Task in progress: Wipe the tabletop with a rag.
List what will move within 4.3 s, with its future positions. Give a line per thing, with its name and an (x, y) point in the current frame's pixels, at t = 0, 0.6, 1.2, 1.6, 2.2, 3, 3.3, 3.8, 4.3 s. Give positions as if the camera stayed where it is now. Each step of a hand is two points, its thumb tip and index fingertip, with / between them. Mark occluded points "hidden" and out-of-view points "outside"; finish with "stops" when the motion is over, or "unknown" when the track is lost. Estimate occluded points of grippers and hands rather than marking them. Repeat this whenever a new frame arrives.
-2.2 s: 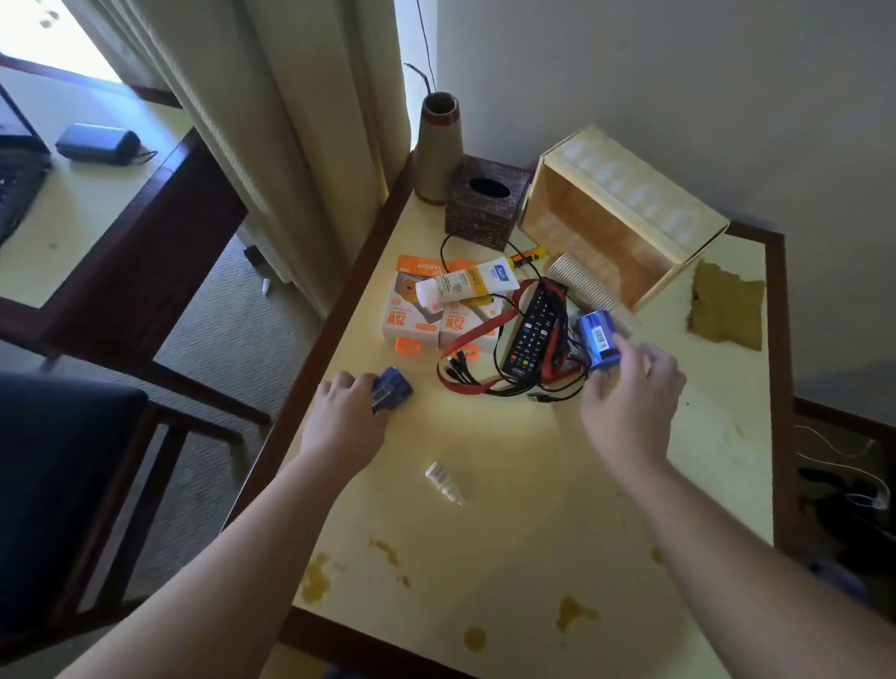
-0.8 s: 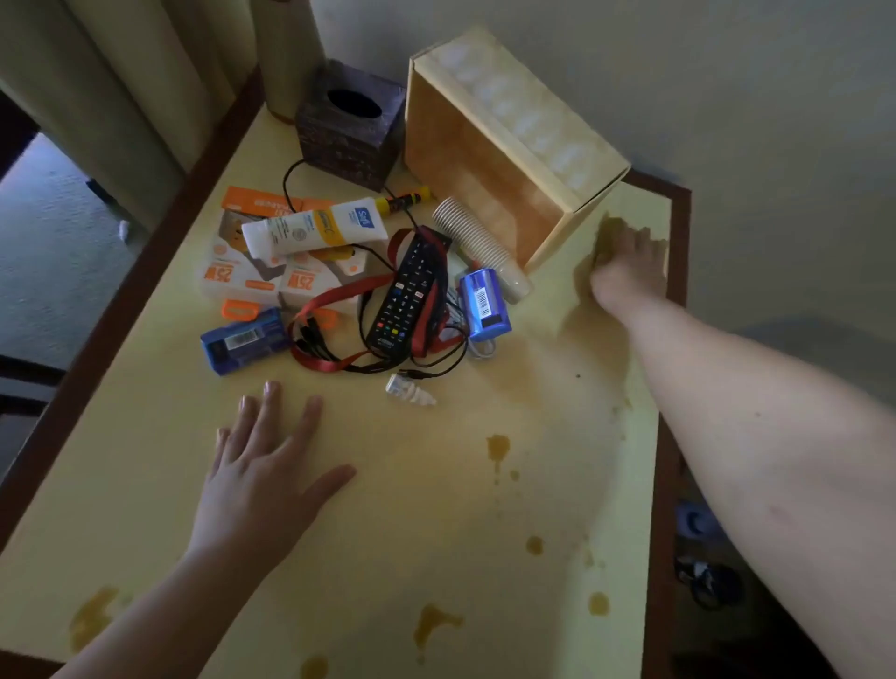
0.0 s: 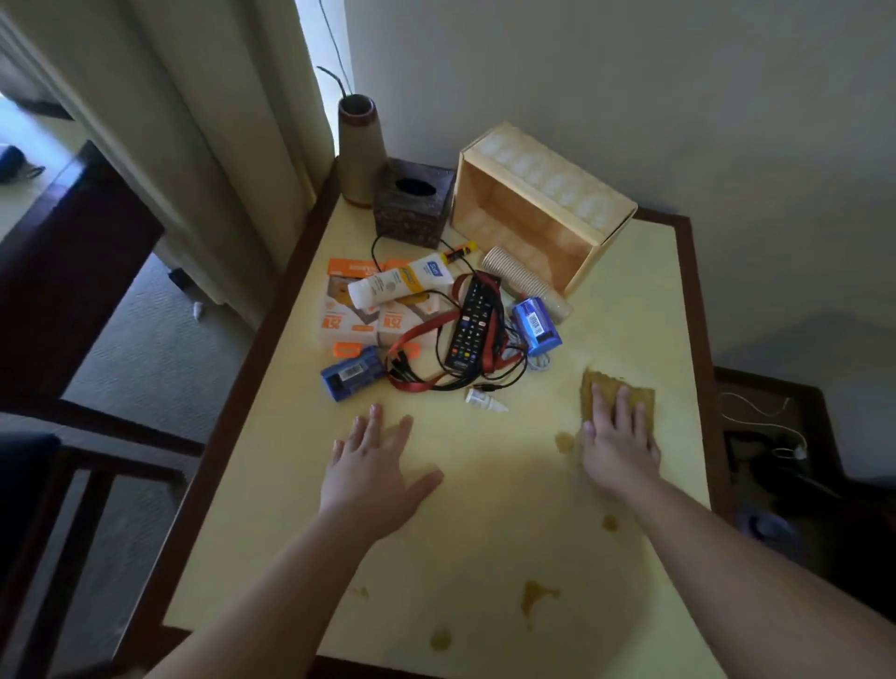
mustard yellow rag: (617, 409) (354, 499) (228, 419) (154, 470) (201, 531) (407, 496) (326, 508) (395, 492) (466, 586)
left hand: (441, 462)/(406, 407) (208, 577)/(200, 536) (173, 642)/(160, 576) (100, 615)/(59, 551) (158, 523)/(158, 487) (293, 477)/(268, 437) stops
right hand: (589, 420)/(599, 386) (365, 516)/(362, 469) (234, 436)/(224, 397) (202, 491)/(176, 453) (274, 547)/(236, 516) (427, 534)/(414, 489) (352, 556)/(328, 514) (421, 533)/(404, 489) (471, 615)/(483, 555)

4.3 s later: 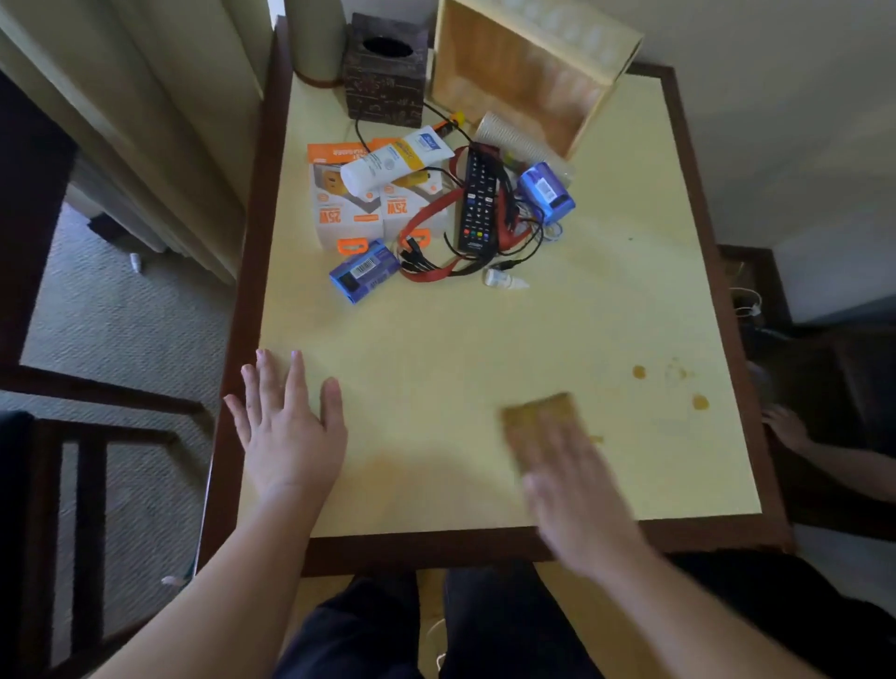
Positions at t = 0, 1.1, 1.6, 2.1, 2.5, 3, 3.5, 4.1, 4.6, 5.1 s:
mustard yellow rag: (542, 434) (697, 338) (675, 303) (610, 289) (625, 233) (698, 297) (660, 408) (581, 347) (615, 266) (452, 305)
left hand: (327, 381)/(288, 352) (485, 356)/(451, 326) (488, 354)/(454, 327) (485, 355)/(453, 325) (485, 354)/(454, 325) (489, 354)/(456, 326) (489, 354)/(454, 326) (369, 390)/(335, 362) (349, 395)/(320, 369) (342, 396)/(314, 371)
right hand: (533, 470)/(533, 419) (674, 353)/(674, 319) (648, 325)/(644, 290) (610, 319)/(589, 294) (612, 259)/(610, 229) (677, 312)/(675, 278) (634, 440)/(638, 394) (582, 383)/(556, 348) (594, 282)/(598, 256) (447, 337)/(434, 299)

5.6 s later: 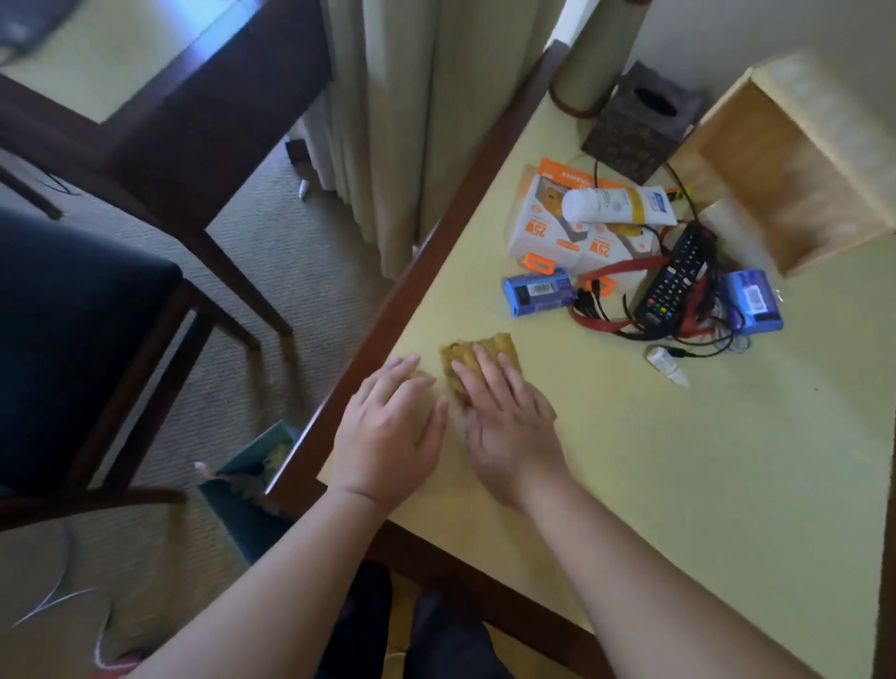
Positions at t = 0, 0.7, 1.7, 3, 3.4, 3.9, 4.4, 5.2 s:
mustard yellow rag: (482, 368) (381, 299) (659, 476) outside (720, 428) (552, 370) (512, 431) (885, 484)
left hand: (437, 405)/(424, 385) (319, 340)/(328, 309) (537, 387)/(523, 349) (547, 386)/(521, 344) (539, 386)/(520, 347) (475, 383)/(480, 353) (443, 388)/(434, 345) (541, 387)/(562, 336)
right hand: (468, 408)/(457, 362) (397, 332)/(378, 287) (573, 510)/(570, 457) (839, 575)/(828, 532) (629, 477)/(617, 432) (490, 443)/(480, 392) (490, 502)/(451, 463) (694, 398)/(711, 361)

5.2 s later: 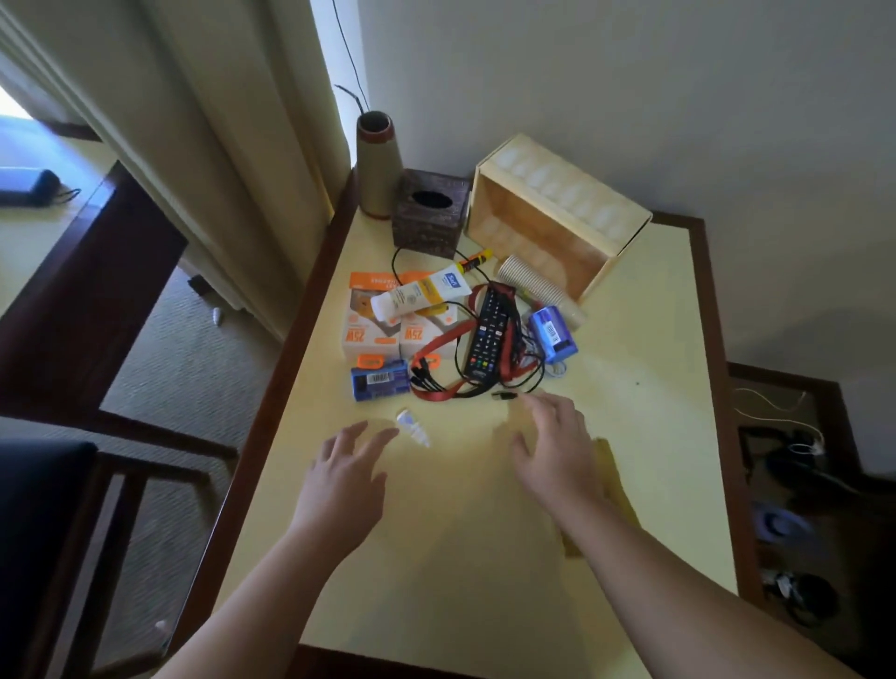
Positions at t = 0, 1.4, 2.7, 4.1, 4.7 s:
small white dropper bottle: (413, 427) (482, 360) (518, 378) stops
black remote control: (489, 336) (549, 337) (558, 367) (584, 382) (584, 382)
red lanyard: (444, 350) (528, 367) (552, 382) (539, 414) (539, 414)
black multi-head charging cable: (459, 379) (543, 392) (620, 369) (608, 383) (608, 383)
orange and white charger box: (372, 319) (372, 319) (372, 319) (380, 291) (553, 325)
orange and white charger box: (427, 328) (427, 328) (427, 328) (457, 323) (666, 346)
left hand: (386, 471)/(392, 422) (486, 368)/(474, 347) (380, 363)/(348, 334) (399, 315)/(348, 293) (529, 350)/(549, 273)
right hand: (515, 437)/(523, 399) (573, 366)/(591, 358) (538, 405)/(536, 393) (454, 358)/(473, 289) (705, 390)/(682, 311)

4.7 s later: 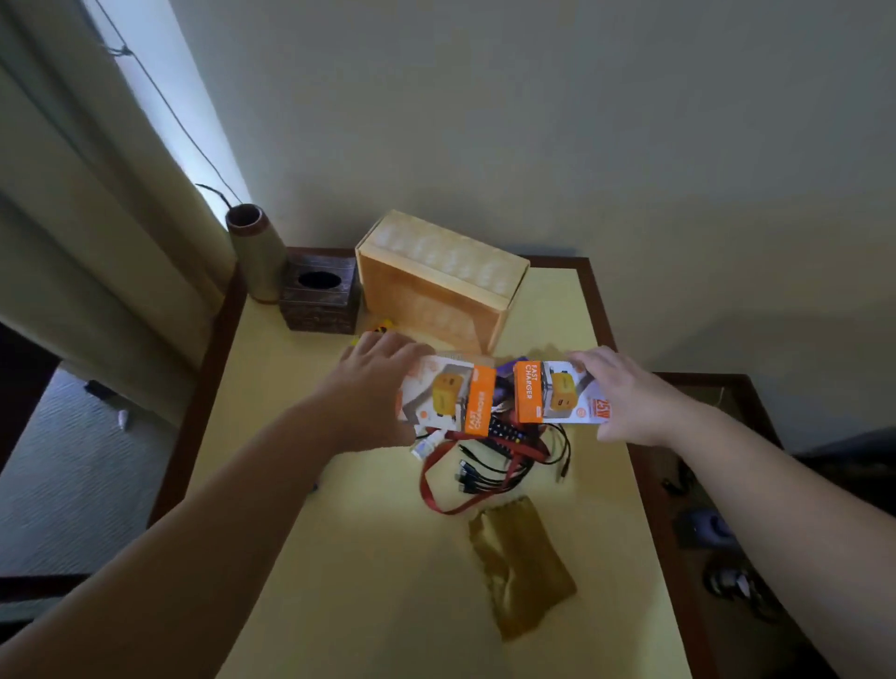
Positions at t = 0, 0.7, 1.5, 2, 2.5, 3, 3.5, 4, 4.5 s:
mustard yellow rag: (521, 566) (521, 566) (521, 566) (499, 538) (374, 609) (229, 446) (193, 416) (203, 395) (278, 355)
dark blue plastic case with barcode: (279, 482) (279, 482) (287, 479) (397, 454) (392, 471) stops
orange and white charger box: (447, 395) (479, 428) (469, 411) stops
orange and white charger box: (563, 392) (580, 414) stops
left hand: (420, 430)/(429, 346) (444, 428)/(472, 355) (269, 506)/(269, 464) (400, 478)/(379, 450) (208, 597)/(184, 576) (206, 550)/(175, 513) stops
right hand: (603, 431)/(568, 357) (595, 433)/(609, 375) (415, 538)/(397, 511) (490, 582)/(508, 550) (400, 672)/(389, 628) (233, 488)/(223, 445) (212, 444)/(195, 413) (223, 415)/(210, 391) (274, 377)/(285, 346)

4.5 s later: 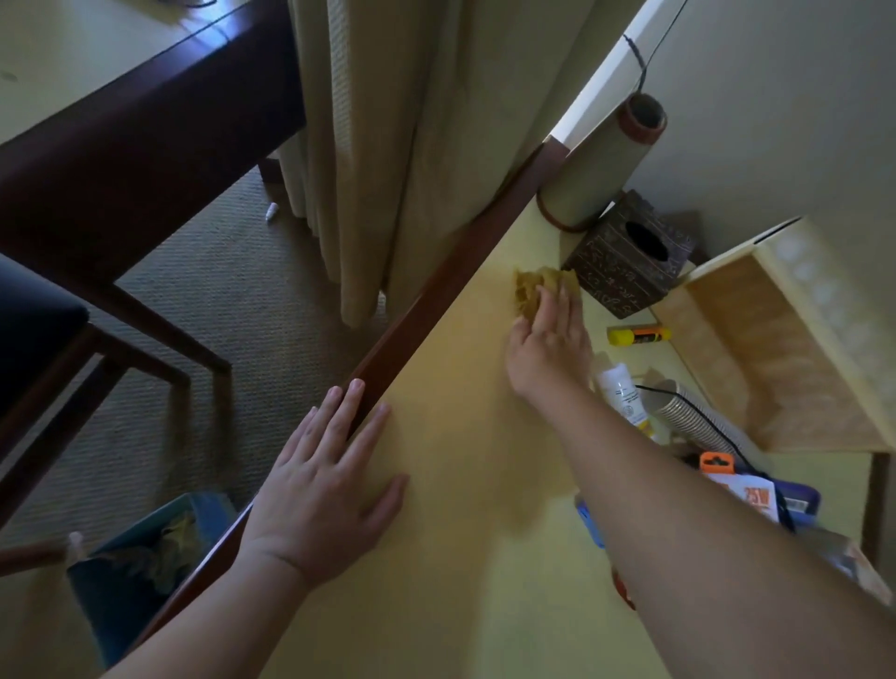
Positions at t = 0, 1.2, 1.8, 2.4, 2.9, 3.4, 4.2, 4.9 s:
mustard yellow rag: (546, 294) (475, 258) (486, 298) (476, 430) (551, 415) (537, 392) outside outside
left hand: (404, 477)/(380, 400) (402, 477)/(374, 401) (338, 428)/(319, 381) (402, 433)/(396, 387) (401, 432)/(394, 385) (399, 432)/(396, 388) (333, 410)/(342, 390) (463, 544)/(462, 498)
right hand: (529, 316)/(552, 286) (469, 287)/(470, 246) (469, 319)/(476, 276) (448, 475)/(462, 424) (512, 446)/(532, 405) (500, 416)/(523, 373) outside/(202, 659) outside/(499, 676)

